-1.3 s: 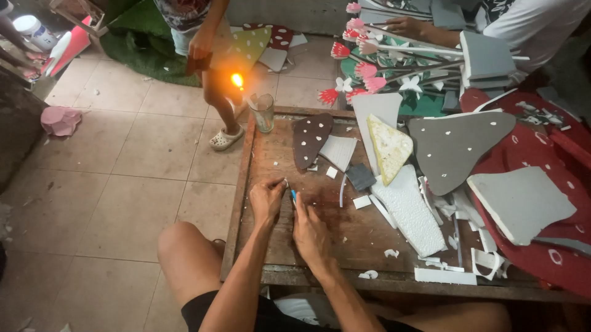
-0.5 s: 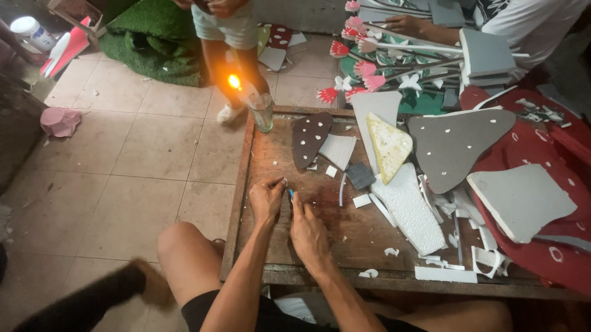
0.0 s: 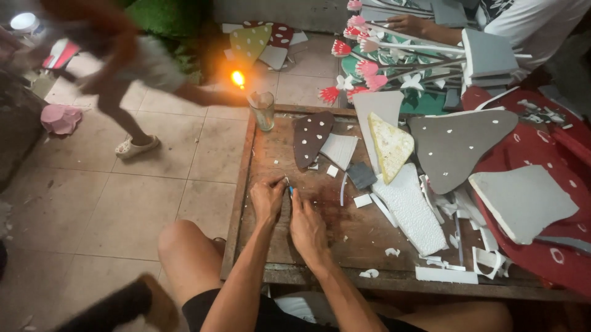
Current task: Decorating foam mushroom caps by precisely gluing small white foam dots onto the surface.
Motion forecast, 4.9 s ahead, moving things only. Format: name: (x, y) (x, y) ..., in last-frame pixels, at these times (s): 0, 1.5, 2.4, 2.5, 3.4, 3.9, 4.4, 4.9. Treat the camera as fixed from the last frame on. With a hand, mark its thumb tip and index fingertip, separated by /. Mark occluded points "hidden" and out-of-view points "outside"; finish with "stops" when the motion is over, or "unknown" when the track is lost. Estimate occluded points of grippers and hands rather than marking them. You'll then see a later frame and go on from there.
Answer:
blue utility knife: (291, 190) (293, 198) (284, 197) (286, 200) (318, 208) (330, 197) (328, 205) (328, 205)
brown dotted foam mushroom with white stem: (319, 142) (319, 142) (319, 142) (319, 142) (319, 142) (319, 142) (319, 142) (316, 127)
left hand: (285, 180)/(283, 177) (283, 182)/(282, 176) (285, 184)/(284, 179) (283, 183)/(281, 177) (292, 188)/(290, 179) (291, 182)/(293, 176) (297, 191)/(294, 182) (281, 185)/(282, 179)
right hand: (299, 217)/(297, 191) (297, 213)/(297, 195) (301, 221)/(296, 196) (302, 225)/(300, 197) (324, 219)/(326, 200) (328, 213)/(332, 196) (338, 147)/(344, 131) (328, 141)/(333, 109)

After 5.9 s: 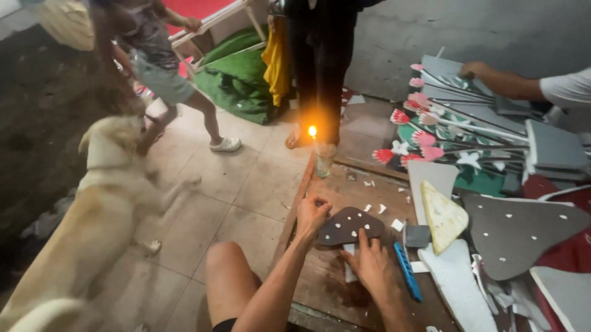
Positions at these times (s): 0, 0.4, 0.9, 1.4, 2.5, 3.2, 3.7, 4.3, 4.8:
brown dotted foam mushroom with white stem: (351, 232) (360, 234) (365, 234) (367, 234) (359, 230) (362, 232) (360, 238) stops
left hand: (328, 207)/(328, 207) (347, 203)/(345, 199) (356, 200)/(356, 196) (357, 202)/(356, 198) (347, 198)/(346, 196) (352, 197)/(351, 193) (364, 199)/(363, 196) (364, 200)/(361, 199) (362, 203)/(359, 199)
right hand: (342, 254)/(362, 230) (365, 236)/(377, 229) (364, 238)/(376, 232) (366, 240)/(376, 234) (364, 239)/(376, 232) (378, 218)/(385, 219) (362, 203)/(367, 199) (368, 207)/(369, 202) (367, 207)/(368, 203)

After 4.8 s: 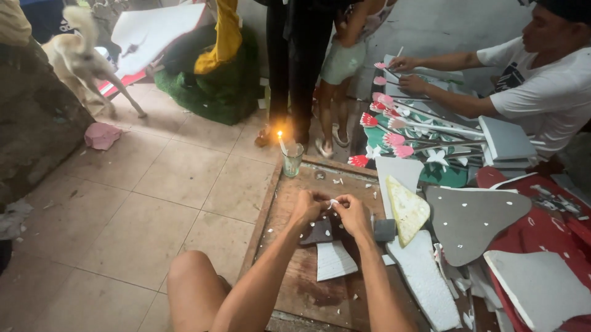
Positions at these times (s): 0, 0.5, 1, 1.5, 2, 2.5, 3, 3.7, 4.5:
blue utility knife: (382, 271) (382, 271) (382, 271) (382, 271) (382, 271) (382, 271) (373, 258) (401, 262) (331, 255)
brown dotted foam mushroom with white stem: (322, 237) (322, 237) (322, 237) (322, 237) (330, 246) (325, 249) (326, 248) (340, 261) (362, 257)
small white foam dot: (330, 204) (318, 201) (323, 199) (321, 205) stops
small white foam piece: (369, 223) (369, 223) (369, 223) (369, 223) (369, 223) (369, 223) (369, 223) (336, 216) (301, 210)
left hand: (329, 203)/(327, 199) (315, 200)/(315, 194) (323, 212)/(318, 203) (316, 228)/(319, 218) (326, 230)/(321, 217) (324, 223)/(320, 217) (321, 224)/(319, 220) (362, 222)/(363, 218) (301, 215)/(299, 205)
right hand: (334, 207)/(335, 203) (348, 203)/(348, 200) (347, 208)/(346, 210) (344, 208)/(344, 198) (382, 230)/(381, 235) (374, 243)/(384, 249) (371, 259)/(378, 261) (392, 249)/(399, 257) (339, 241)/(330, 237)

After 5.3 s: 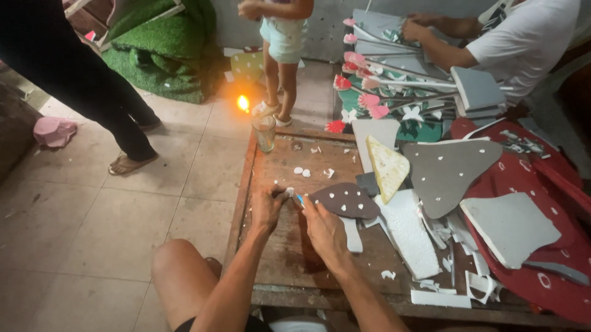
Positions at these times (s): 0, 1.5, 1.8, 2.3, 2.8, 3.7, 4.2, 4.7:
blue utility knife: (301, 200) (299, 199) (299, 198) (299, 198) (300, 213) (303, 195) stops
right hand: (306, 211)/(305, 196) (304, 211)/(301, 196) (304, 211)/(304, 197) (303, 209)/(304, 199) (302, 226)/(305, 217) (307, 207)/(306, 195) (304, 204)/(304, 194) (303, 209)/(306, 198)

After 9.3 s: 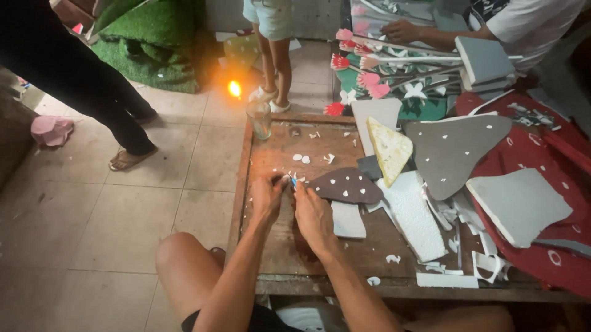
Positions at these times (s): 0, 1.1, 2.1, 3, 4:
blue utility knife: (295, 183) (296, 182) (293, 176) (297, 190) (299, 216)
small white foam piece: (285, 178) (287, 174) (285, 172) (281, 167) (285, 163)
dark gray square block: (369, 167) (369, 167) (369, 167) (369, 167) (357, 163)
left hand: (287, 182)/(289, 179) (289, 178)/(291, 177) (287, 175)/(286, 172) (281, 170)/(280, 168) (287, 166)/(282, 158)
right hand: (297, 195)/(299, 185) (302, 190)/(301, 186) (302, 188)/(298, 176) (300, 200)/(303, 189) (366, 170)/(355, 151)

